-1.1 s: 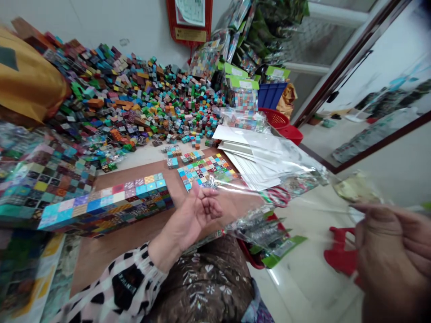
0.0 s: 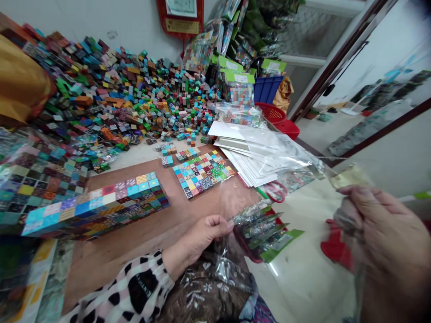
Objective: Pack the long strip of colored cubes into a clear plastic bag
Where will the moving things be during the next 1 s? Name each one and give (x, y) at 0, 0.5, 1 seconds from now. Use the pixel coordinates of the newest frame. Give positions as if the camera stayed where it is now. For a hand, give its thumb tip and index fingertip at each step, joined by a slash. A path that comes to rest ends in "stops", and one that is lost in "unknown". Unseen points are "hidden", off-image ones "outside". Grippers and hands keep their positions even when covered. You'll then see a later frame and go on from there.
clear plastic bag: (290, 247) (291, 255) (281, 248)
left hand: (236, 226)/(227, 231) (236, 232)/(225, 228) (225, 217)/(218, 218)

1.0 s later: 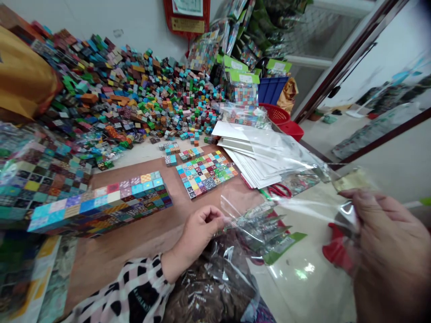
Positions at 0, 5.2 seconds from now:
clear plastic bag: (286, 251) (156, 279)
left hand: (229, 218)/(221, 219) (128, 223)/(136, 219)

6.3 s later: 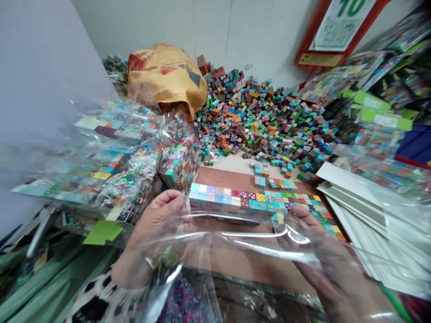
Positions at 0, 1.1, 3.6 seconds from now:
clear plastic bag: (229, 260) (239, 232) (233, 234)
left hand: (190, 198)/(181, 200) (192, 181)/(188, 180) (197, 179)/(189, 184)
right hand: (295, 223)/(292, 212) (274, 192)/(277, 189) (276, 193)/(272, 188)

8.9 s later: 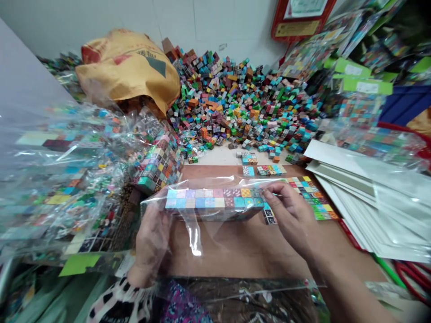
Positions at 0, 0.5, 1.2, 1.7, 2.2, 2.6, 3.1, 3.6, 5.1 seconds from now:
clear plastic bag: (222, 233) (222, 234) (214, 229) (213, 226) (216, 228) (221, 231) (226, 236) (226, 236) (221, 231)
left hand: (161, 200)/(166, 189) (170, 209)/(168, 189) (173, 201)/(170, 186) (174, 200)/(172, 185) (173, 200)/(170, 185) (171, 201)/(170, 187) (169, 201)/(169, 188) (171, 200)/(171, 187) (173, 198)/(173, 184)
right hand: (265, 191)/(263, 196) (265, 193)/(263, 198) (270, 194)/(266, 199) (268, 193)/(266, 190) (263, 192)/(265, 188) (266, 191)/(269, 188) (277, 193)/(268, 177) (276, 193)/(270, 181) (269, 200)/(268, 195)

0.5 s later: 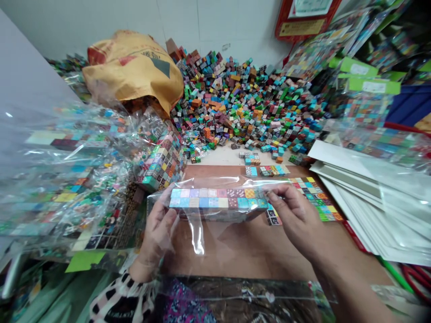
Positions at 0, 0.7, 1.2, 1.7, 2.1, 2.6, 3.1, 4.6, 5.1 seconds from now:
clear plastic bag: (226, 233) (218, 228) (217, 225) (219, 228) (225, 230) (229, 235) (230, 235) (225, 231) (224, 230)
left hand: (174, 208)/(172, 188) (177, 200)/(174, 185) (178, 199)/(177, 185) (177, 199)/(174, 184) (175, 200)/(174, 186) (173, 200)/(173, 187) (176, 199)/(175, 186) (177, 197)/(177, 183) (179, 196)/(177, 181)
right hand: (269, 193)/(267, 198) (274, 194)/(270, 199) (273, 193)/(270, 191) (267, 192)/(269, 188) (270, 192)/(273, 188) (281, 193)/(273, 177) (280, 193)/(274, 181) (273, 200)/(272, 195) (276, 203)/(274, 194)

